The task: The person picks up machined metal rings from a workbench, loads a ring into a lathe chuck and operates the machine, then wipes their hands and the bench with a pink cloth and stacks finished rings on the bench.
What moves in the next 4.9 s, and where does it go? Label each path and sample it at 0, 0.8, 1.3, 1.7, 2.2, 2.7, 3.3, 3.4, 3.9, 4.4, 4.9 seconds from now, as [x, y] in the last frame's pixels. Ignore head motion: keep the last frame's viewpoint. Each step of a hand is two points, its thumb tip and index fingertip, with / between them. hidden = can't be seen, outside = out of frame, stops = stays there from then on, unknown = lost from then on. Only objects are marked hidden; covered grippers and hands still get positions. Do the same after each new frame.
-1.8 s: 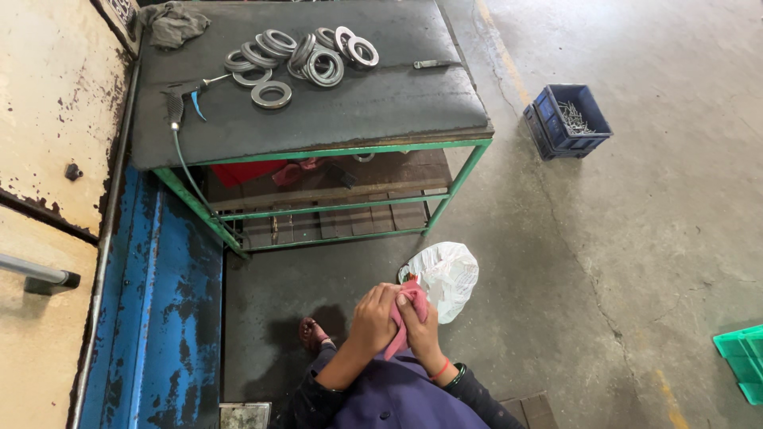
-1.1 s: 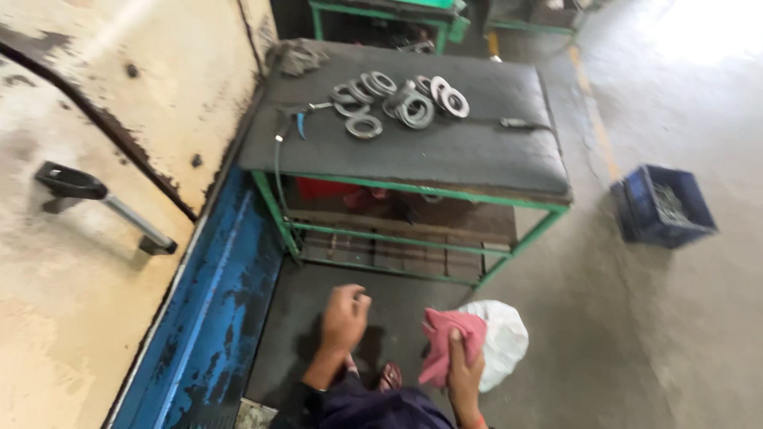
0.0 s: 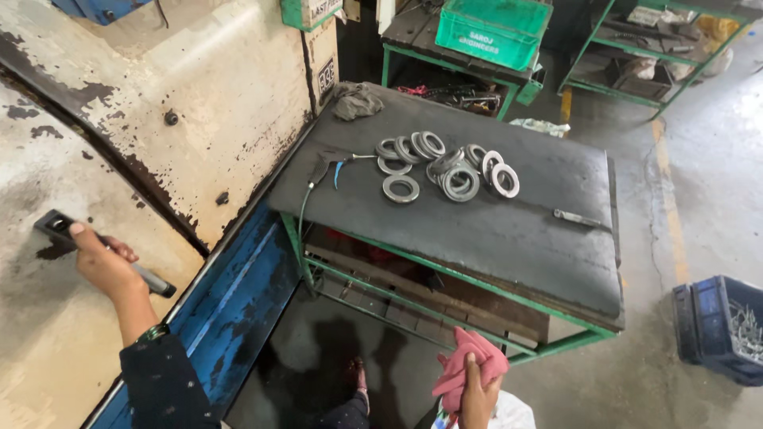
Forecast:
pink cloth: [469, 367] [482, 217] [477, 210] [481, 213] stops
cream sliding lathe door with handle: [74, 268] [112, 241] [98, 230] [112, 228] [106, 218] [104, 219] [103, 219] [104, 219] [103, 221] stops
left hand: [58, 212]/[100, 236] [84, 250]/[119, 261] [87, 251]/[124, 257] [87, 264]/[130, 271] [84, 249]/[131, 257] [82, 250]/[131, 259] [83, 250]/[130, 260] [83, 251]/[129, 260] [83, 252]/[131, 261] [81, 248]/[127, 255] [80, 251]/[111, 255]
right hand: [473, 355]/[484, 342] [464, 212]/[484, 201] [464, 207]/[481, 202] [465, 211]/[483, 202] stops

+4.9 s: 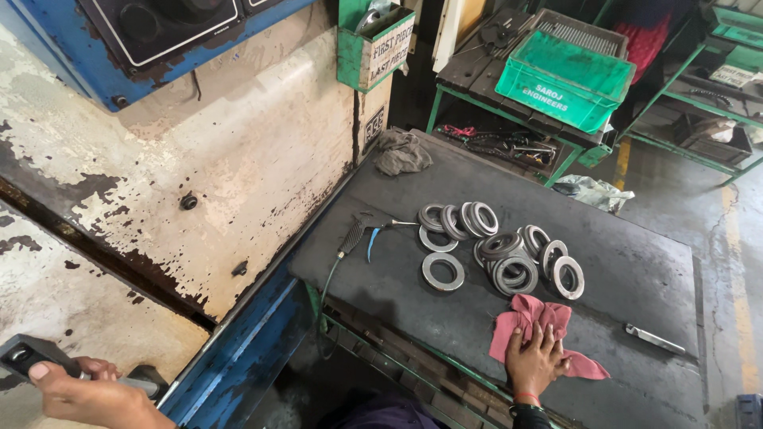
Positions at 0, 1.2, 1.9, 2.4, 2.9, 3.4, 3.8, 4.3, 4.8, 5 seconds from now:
left hand: [38, 374]/[83, 362] [36, 384]/[96, 382] [42, 383]/[103, 380] stops

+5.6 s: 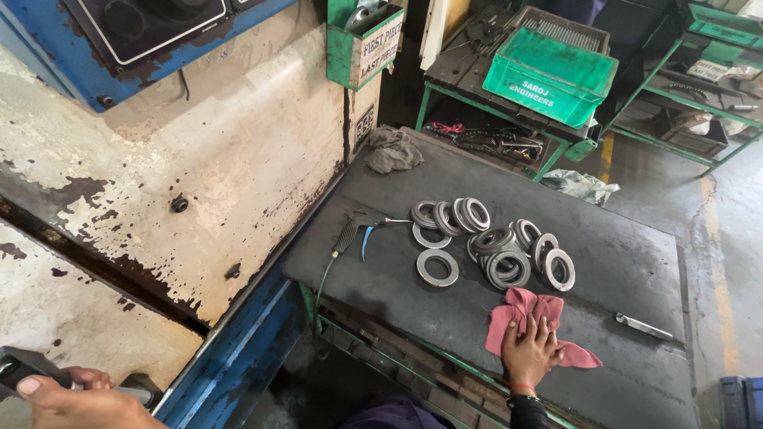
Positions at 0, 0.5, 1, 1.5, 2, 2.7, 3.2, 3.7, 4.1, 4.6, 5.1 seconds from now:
cream sliding lathe door with handle: [72, 325] [75, 329] [73, 330] [74, 330] [76, 330] [71, 333] [72, 333] [73, 333] [73, 334] [76, 332] [82, 352]
left hand: [33, 389]/[96, 386] [34, 393]/[93, 387] [32, 397]/[89, 389] [34, 396]/[94, 389] [30, 397]/[90, 391] [31, 401]/[92, 392] [32, 402]/[93, 391] [34, 402]/[87, 389] [32, 401]/[93, 397] [25, 399]/[90, 394] [8, 389]/[67, 387]
right hand: [512, 321]/[531, 312] [513, 321]/[532, 312] [512, 321]/[532, 312] [512, 321]/[532, 311] [512, 321]/[533, 311] [511, 324]/[531, 315] [511, 324]/[531, 314] [511, 324]/[532, 314] [511, 324]/[531, 315] [511, 327]/[530, 317] [505, 315]/[519, 301]

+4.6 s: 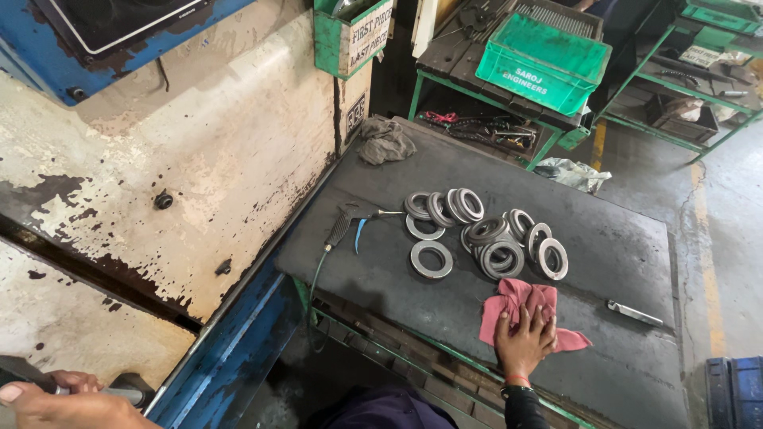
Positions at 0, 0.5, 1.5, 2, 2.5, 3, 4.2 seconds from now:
pink cloth: [525, 312] [533, 320] [467, 363] stops
cream sliding lathe door with handle: [66, 331] [73, 350] outside outside outside hidden hidden
dull grey metal ring: [430, 259] [430, 259] [407, 366] outside [145, 403] [163, 399] outside
left hand: [15, 399]/[83, 392] outside/[59, 386] outside/[55, 386] outside outside outside outside
right hand: [504, 314]/[523, 303] [498, 303]/[512, 289] [409, 358]/[406, 359] [244, 425]/[227, 427] [128, 354]/[71, 410] [126, 358]/[118, 419] outside

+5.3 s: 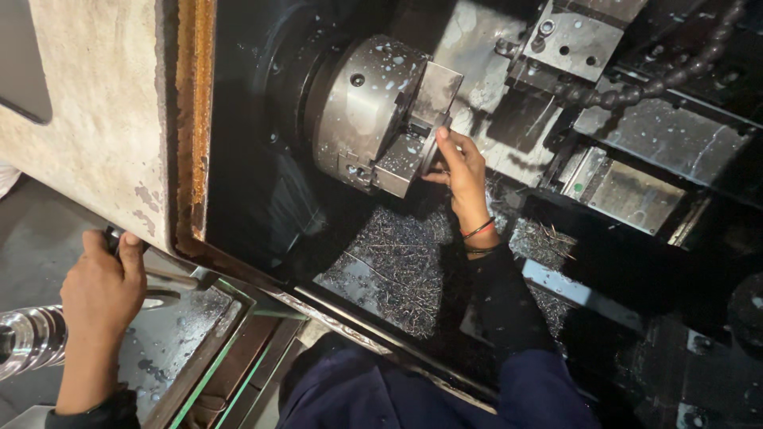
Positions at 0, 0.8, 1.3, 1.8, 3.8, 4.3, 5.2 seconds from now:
cream sliding lathe door with handle: [83, 125] [81, 132] [237, 178] [369, 260] [390, 236] stops
shiny machined metal ring: [153, 299] [137, 316] [219, 372] outside outside outside outside
left hand: [133, 234]/[104, 248] [104, 230]/[142, 244] [198, 281]/[218, 286] [440, 426]/[433, 416] [35, 376]/[13, 359] [18, 338]/outside [33, 325]/[9, 323]
right hand: [444, 134]/[438, 136] [426, 167]/[434, 174] unknown

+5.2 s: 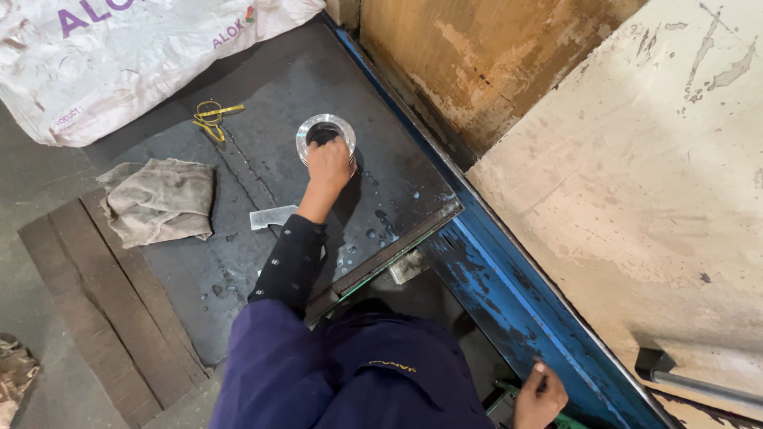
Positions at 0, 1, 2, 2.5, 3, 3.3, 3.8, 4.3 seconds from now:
cream sliding lathe door with handle: [638, 209] [638, 209] [638, 209] [638, 209] [638, 209] [671, 253] [664, 289] hidden
left hand: [354, 154]/[344, 143] [352, 153]/[342, 139] [402, 206]/[382, 161] [540, 353]/[557, 319] outside outside outside unknown
right hand: [541, 358]/[539, 357] [516, 352]/[517, 352] [509, 386]/[511, 387] outside outside outside outside outside

